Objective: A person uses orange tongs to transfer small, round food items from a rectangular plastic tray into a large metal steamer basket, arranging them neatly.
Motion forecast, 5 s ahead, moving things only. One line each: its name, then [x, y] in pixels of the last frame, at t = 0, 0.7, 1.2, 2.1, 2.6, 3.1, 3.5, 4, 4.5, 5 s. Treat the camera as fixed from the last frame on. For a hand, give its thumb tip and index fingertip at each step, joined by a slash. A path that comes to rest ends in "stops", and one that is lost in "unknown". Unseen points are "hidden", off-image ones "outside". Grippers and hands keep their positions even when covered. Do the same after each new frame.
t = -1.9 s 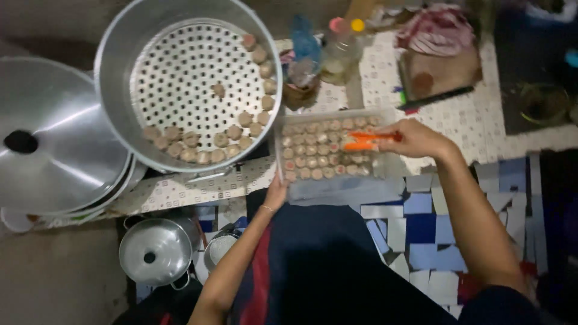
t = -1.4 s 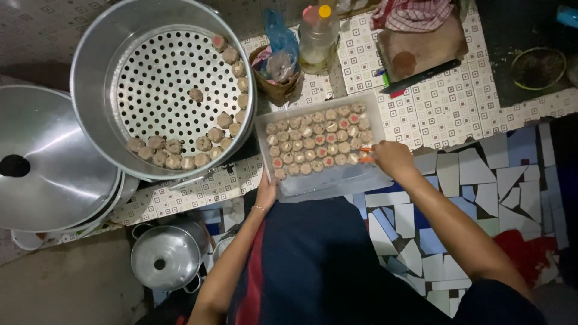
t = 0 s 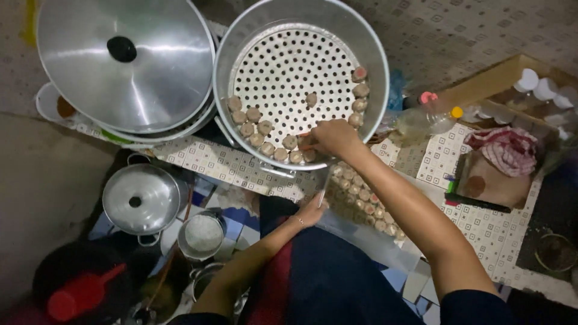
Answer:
orange tongs: [305, 141] [421, 162] [407, 252] [358, 229] [329, 134] [317, 132] [391, 172] [359, 232] [361, 232] [324, 153]
round beige dumpling: [303, 143] [381, 140] [373, 237] [323, 213] stops
round beige dumpling: [315, 134] [315, 134] [315, 134] [315, 134] [318, 136] [311, 135] [360, 154] [338, 220] stops
left hand: [325, 202]/[328, 193] [332, 202]/[329, 187] [335, 198]/[328, 183] [330, 190]/[324, 185] [337, 195]/[324, 185] [329, 192]/[331, 193] [332, 192]/[325, 185] [339, 196]/[332, 184] [342, 192]/[332, 184] [323, 206]/[322, 212]
right hand: [316, 152]/[318, 143] [423, 180]/[419, 164] [410, 264]/[407, 257] [360, 237]/[377, 245] [328, 147]/[342, 140] [318, 140]/[332, 139] [401, 186]/[391, 171] [360, 243]/[361, 227] [363, 243]/[370, 244] [333, 169]/[333, 150]

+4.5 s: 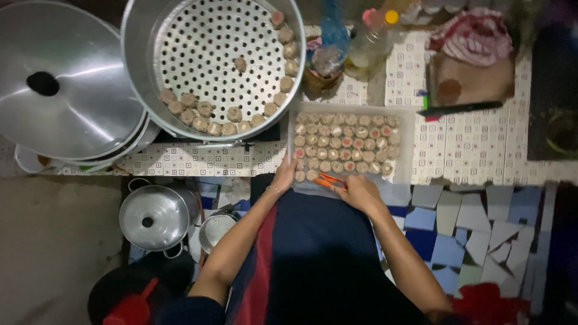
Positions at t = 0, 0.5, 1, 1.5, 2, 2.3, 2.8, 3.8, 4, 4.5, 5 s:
orange tongs: [330, 181] [240, 113] [224, 118] [324, 126] [342, 182] [344, 185] [306, 138] [180, 102] [186, 86] [366, 172] [357, 181]
round beige dumpling: [234, 114] [234, 114] [229, 122] [305, 122] [331, 180] [326, 177] stops
round beige dumpling: [189, 100] [189, 100] [189, 100] [189, 100] [189, 100] [189, 100] [189, 100] [186, 106] [186, 89] [352, 168] [345, 179]
left hand: [298, 148]/[293, 145] [300, 170]/[301, 177] [294, 168]/[295, 178] [298, 154]/[292, 136] [300, 148]/[294, 141] [298, 149]/[292, 143] [298, 165]/[304, 166] [290, 151]/[296, 156] [293, 163]/[297, 163] [296, 147]/[292, 138] [299, 146]/[293, 143]
right hand: [333, 191]/[343, 190] [253, 126]/[249, 108] [232, 126]/[250, 127] [323, 146]/[321, 134] [343, 191]/[346, 179] [351, 193]/[352, 185] [309, 156]/[314, 139] [188, 101]/[205, 109] [190, 91]/[203, 94] [373, 183]/[372, 170] [360, 191]/[362, 178]

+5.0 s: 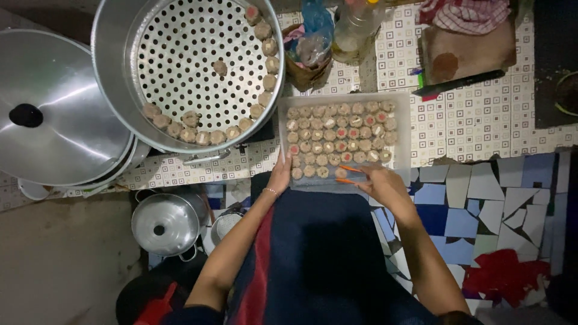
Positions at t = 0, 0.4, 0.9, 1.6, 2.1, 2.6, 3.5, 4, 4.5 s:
orange tongs: [352, 175] [346, 179] [327, 153] [191, 120] [189, 116] [313, 119] [361, 172] [366, 173] [354, 161]
round beige dumpling: [191, 118] [191, 118] [191, 118] [198, 120] [191, 116] [289, 116] [350, 167] stops
left hand: [289, 147]/[284, 142] [289, 148]/[283, 143] [288, 155]/[287, 148] [298, 162]/[302, 175] [287, 164]/[290, 173] [292, 160]/[292, 152] [296, 156]/[288, 143] [295, 156]/[287, 142] [297, 162]/[293, 150]
right hand: [356, 186]/[358, 171] [348, 185]/[354, 178] [335, 162]/[333, 147] [211, 117]/[209, 108] [199, 115]/[213, 119] [318, 132]/[306, 114] [366, 182]/[372, 173] [371, 185]/[378, 174] [359, 170]/[369, 162]

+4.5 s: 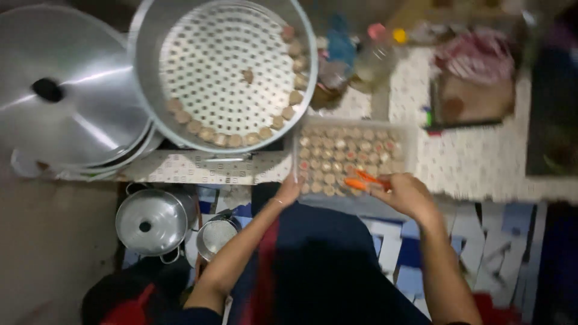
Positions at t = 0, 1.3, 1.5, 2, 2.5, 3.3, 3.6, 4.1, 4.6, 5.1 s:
orange tongs: [366, 181] [179, 89] [221, 81] [396, 189] [385, 199] [305, 131] [193, 118] [178, 123] [312, 122] [404, 200]
round beige dumpling: [174, 106] [177, 94] [208, 76] [384, 185] [368, 192] stops
round beige dumpling: [182, 117] [182, 117] [182, 117] [182, 117] [182, 117] [182, 117] [182, 117] [178, 127] [295, 115] [391, 193]
left hand: [304, 176]/[300, 164] [302, 185]/[302, 190] [299, 177]/[299, 166] [305, 170]/[299, 154] [301, 171]/[296, 158] [305, 171]/[303, 162] [306, 191]/[302, 195] [310, 176]/[302, 163] [298, 180]/[299, 166] [300, 176]/[293, 158]
right hand: [371, 191]/[379, 184] [187, 84]/[204, 96] [237, 87]/[232, 84] [403, 198]/[404, 189] [389, 213]/[395, 201] [306, 150]/[311, 126] [201, 127]/[201, 113] [187, 129]/[200, 129] [323, 133]/[319, 124] [410, 211]/[409, 199]

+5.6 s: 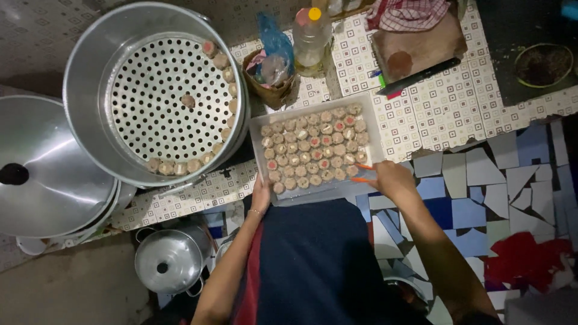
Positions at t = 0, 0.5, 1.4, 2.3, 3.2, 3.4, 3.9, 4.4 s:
orange tongs: [364, 173] [332, 159] hidden [195, 52] [378, 162] [375, 174] [375, 177] [364, 175]
red-topped dumpling: [210, 49] [210, 49] hidden hidden [367, 161] [370, 174] [366, 166] [366, 166]
right hand: [370, 185]/[376, 172] [336, 167]/[347, 165] [210, 58]/[220, 62] [203, 66]/[211, 66] [395, 168]/[391, 159] [386, 183]/[389, 177] [386, 182]/[389, 186] [370, 181]/[377, 181]

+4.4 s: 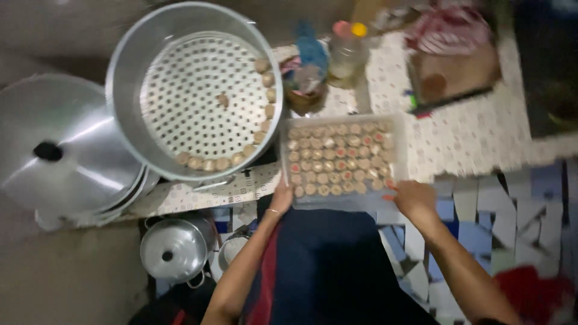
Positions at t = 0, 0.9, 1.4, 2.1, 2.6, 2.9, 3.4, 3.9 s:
orange tongs: [389, 192] [300, 112] [249, 66] [327, 194] [321, 199] [313, 200] [308, 197] [251, 87]
round beige dumpling: [262, 66] [257, 70] [254, 73] [319, 195] [310, 199] [306, 200] [303, 200] [302, 196]
right hand: [395, 199]/[402, 200] [260, 69]/[274, 73] [252, 71]/[269, 68] [337, 200]/[342, 202] [318, 205]/[331, 205] [312, 207]/[323, 204] [314, 195]/[333, 199] [257, 98]/[270, 88]

